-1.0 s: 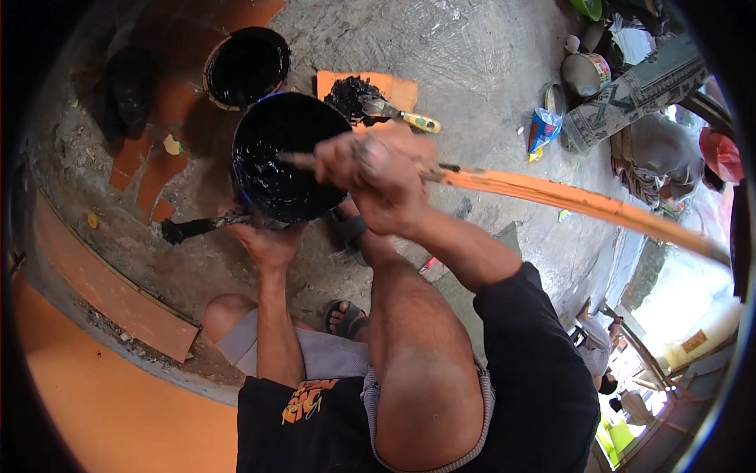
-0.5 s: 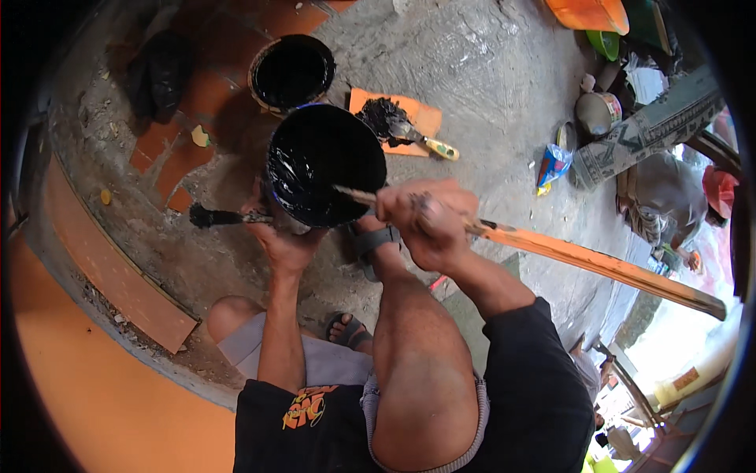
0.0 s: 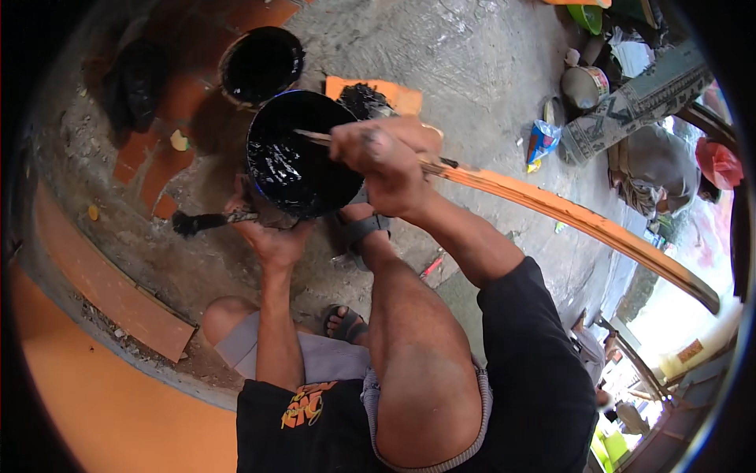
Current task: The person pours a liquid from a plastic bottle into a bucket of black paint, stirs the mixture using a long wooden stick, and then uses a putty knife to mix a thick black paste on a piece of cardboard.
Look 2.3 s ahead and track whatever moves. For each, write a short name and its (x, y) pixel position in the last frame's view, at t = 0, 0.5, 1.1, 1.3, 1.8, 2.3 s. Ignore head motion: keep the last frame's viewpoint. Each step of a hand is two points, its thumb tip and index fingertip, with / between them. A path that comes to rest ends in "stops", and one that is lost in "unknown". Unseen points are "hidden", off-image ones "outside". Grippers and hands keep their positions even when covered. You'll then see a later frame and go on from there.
long orange wooden stick: (520, 193) (535, 232) (540, 204) (535, 207) (454, 135) (556, 69)
blue-rimmed bucket of black paint: (304, 156) (310, 158) (288, 175) (287, 175) (296, 168) (302, 161)
paintbrush with black-coated bristles: (210, 221) (223, 221) (218, 209) (218, 206) (234, 193) (236, 196)
left hand: (314, 206)/(245, 185) (318, 200)/(248, 180) (306, 205)/(239, 187) (310, 202)/(236, 181) (314, 203)/(242, 188) (307, 218)/(243, 201)
right hand: (377, 161)/(368, 179) (425, 181)/(423, 203) (509, 169)/(483, 198) (503, 174)/(470, 195) (371, 130)/(377, 156) (504, 29)/(469, 80)

